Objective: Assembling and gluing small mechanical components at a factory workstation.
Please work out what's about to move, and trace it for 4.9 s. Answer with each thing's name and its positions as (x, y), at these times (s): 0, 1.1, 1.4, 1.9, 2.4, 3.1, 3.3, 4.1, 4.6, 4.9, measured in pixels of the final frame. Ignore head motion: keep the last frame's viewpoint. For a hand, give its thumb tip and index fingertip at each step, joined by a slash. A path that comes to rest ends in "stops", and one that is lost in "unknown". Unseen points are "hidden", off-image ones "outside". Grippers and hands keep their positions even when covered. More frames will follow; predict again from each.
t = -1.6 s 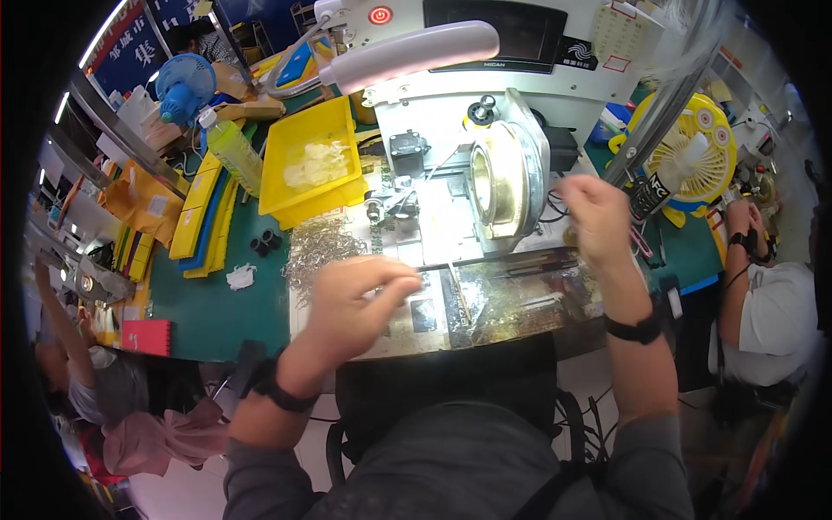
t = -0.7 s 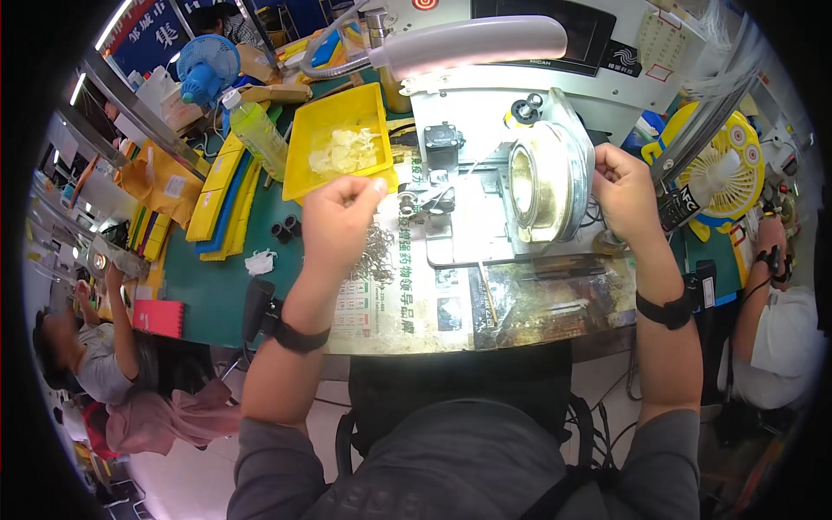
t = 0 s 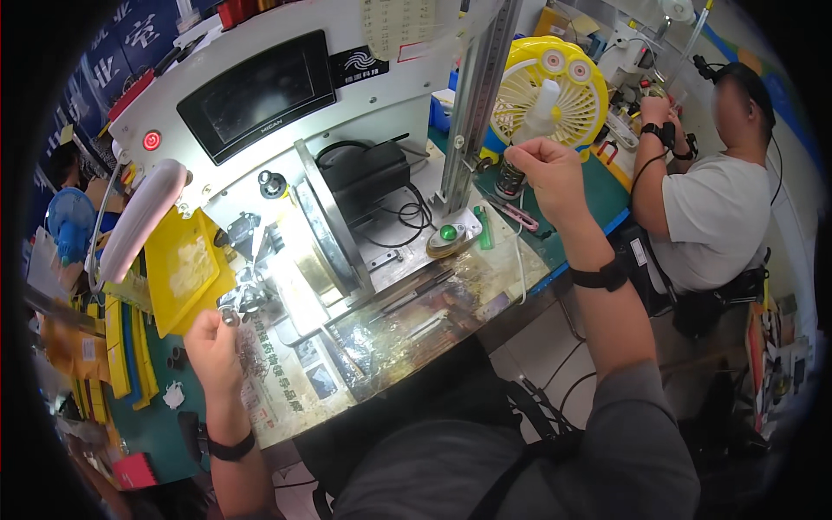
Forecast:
left hand: (229, 313)/(231, 328) (247, 319)/(247, 331) (262, 317)/(256, 318) (261, 309)/(261, 311) (264, 311)/(261, 313) (236, 239)/(248, 241) (237, 235)/(251, 235) (255, 278)/(250, 272) (335, 414)/(335, 399) (311, 394)/(314, 386)
right hand: (508, 152)/(510, 153) (473, 354)/(464, 340) (278, 347)/(276, 327) (264, 273)/(270, 281) (270, 272)/(271, 276) (285, 279)/(279, 282) (269, 278)/(259, 271) (289, 285)/(283, 295) (331, 377)/(327, 374) (274, 291)/(275, 297)

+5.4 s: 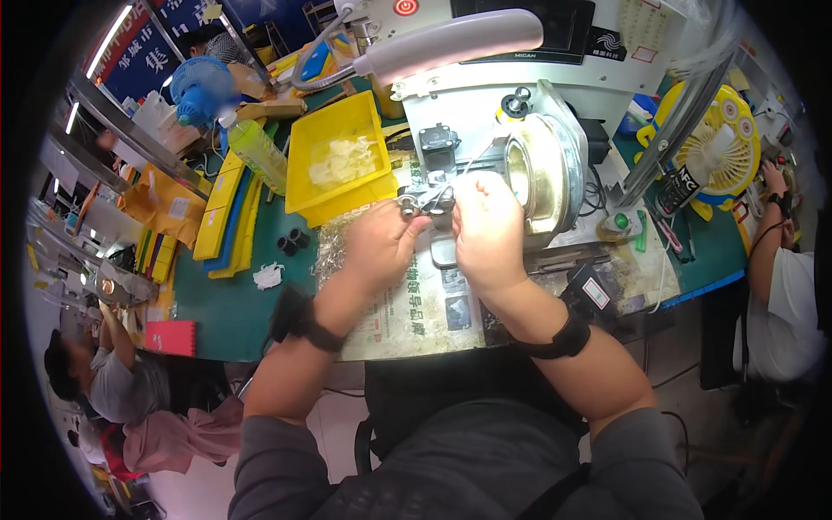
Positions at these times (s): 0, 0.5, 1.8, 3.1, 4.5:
left hand: (428, 220)/(414, 225) (414, 242)/(405, 215) (455, 256)/(463, 246) (445, 258)/(455, 256) (379, 236)/(387, 232)
right hand: (460, 182)/(457, 192) (468, 229)/(461, 245) (508, 295)/(492, 277) (499, 300)/(501, 269) (596, 240)/(613, 208)

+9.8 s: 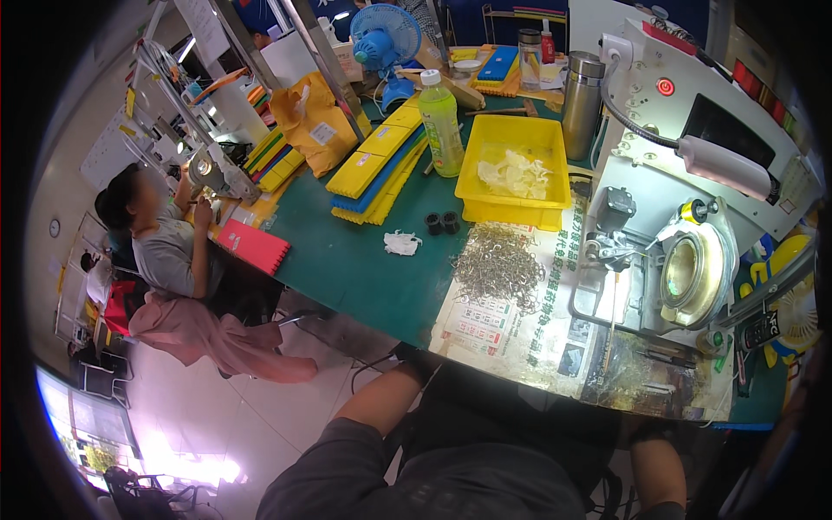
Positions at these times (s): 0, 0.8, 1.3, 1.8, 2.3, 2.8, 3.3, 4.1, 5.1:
right hand: (597, 395)/(610, 375) (600, 409)/(610, 387) (614, 462)/(622, 435) (652, 365)/(659, 350) (622, 362)/(624, 355) (612, 355)/(614, 349) (622, 351)/(615, 348) (634, 266)/(614, 291) (631, 369)/(648, 347)

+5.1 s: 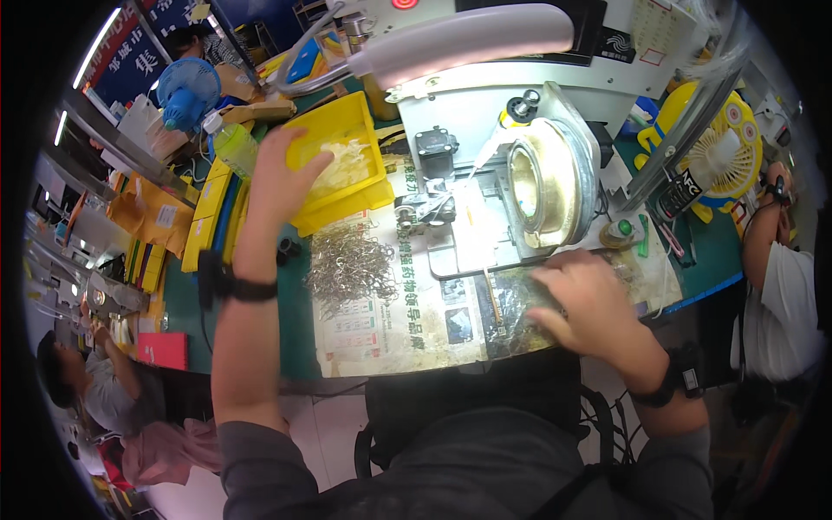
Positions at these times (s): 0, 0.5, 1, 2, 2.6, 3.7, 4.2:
white glue bottle with green nozzle: (621, 230) (621, 230) (621, 230) (621, 230) (621, 230) (612, 254) (594, 245)
small metal hook with thin line: hidden (432, 221) (387, 228) (490, 275) stops
left hand: (305, 140)/(292, 138) (440, 234)/(417, 240) (377, 233)/(374, 228) (482, 284)/(479, 276) (457, 282)/(460, 276) (478, 283)/(476, 271) (479, 283)/(479, 271)
right hand: (535, 306)/(543, 276) (478, 191)/(469, 204) (470, 250)/(467, 259) (508, 281)/(513, 274) (521, 306)/(528, 290) (609, 273)/(615, 219) (586, 273)/(596, 218)

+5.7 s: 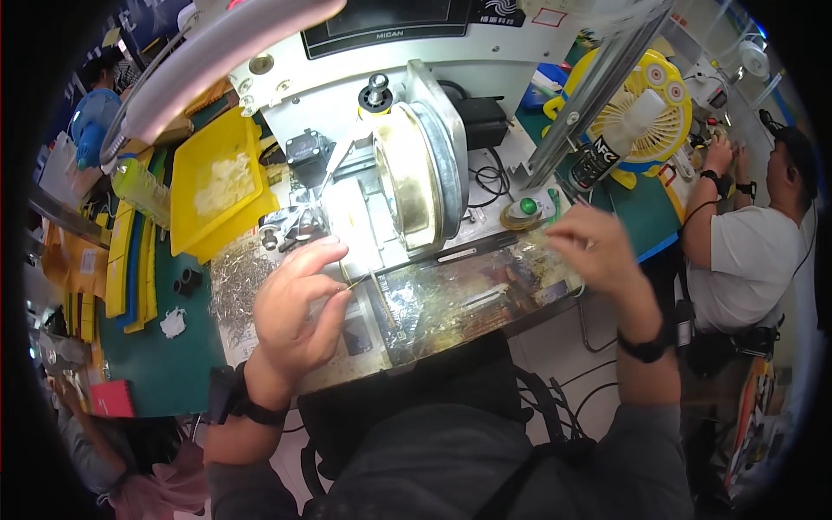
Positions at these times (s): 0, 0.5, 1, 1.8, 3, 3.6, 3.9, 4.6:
slim metal utility knife: (481, 269) (494, 267) (521, 252) (429, 272) (429, 295) hidden hidden hidden
small metal hook with thin line: (356, 282) (361, 288) (361, 292) (360, 296) (316, 276) (320, 280) (310, 267) hidden
left hand: (342, 291)/(336, 286) (355, 293)/(345, 286) (355, 297)/(347, 288) (356, 302)/(347, 293) (312, 292)/(305, 291) (307, 288)/(301, 283) (298, 280)/(294, 272) (356, 326)/(363, 283)
right hand: (556, 242)/(554, 225) (528, 271)/(531, 257) (528, 246)/(511, 241) (437, 276)/(430, 258) (627, 171)/(625, 147) (371, 294)/(363, 279) (333, 270)/(322, 259) unknown

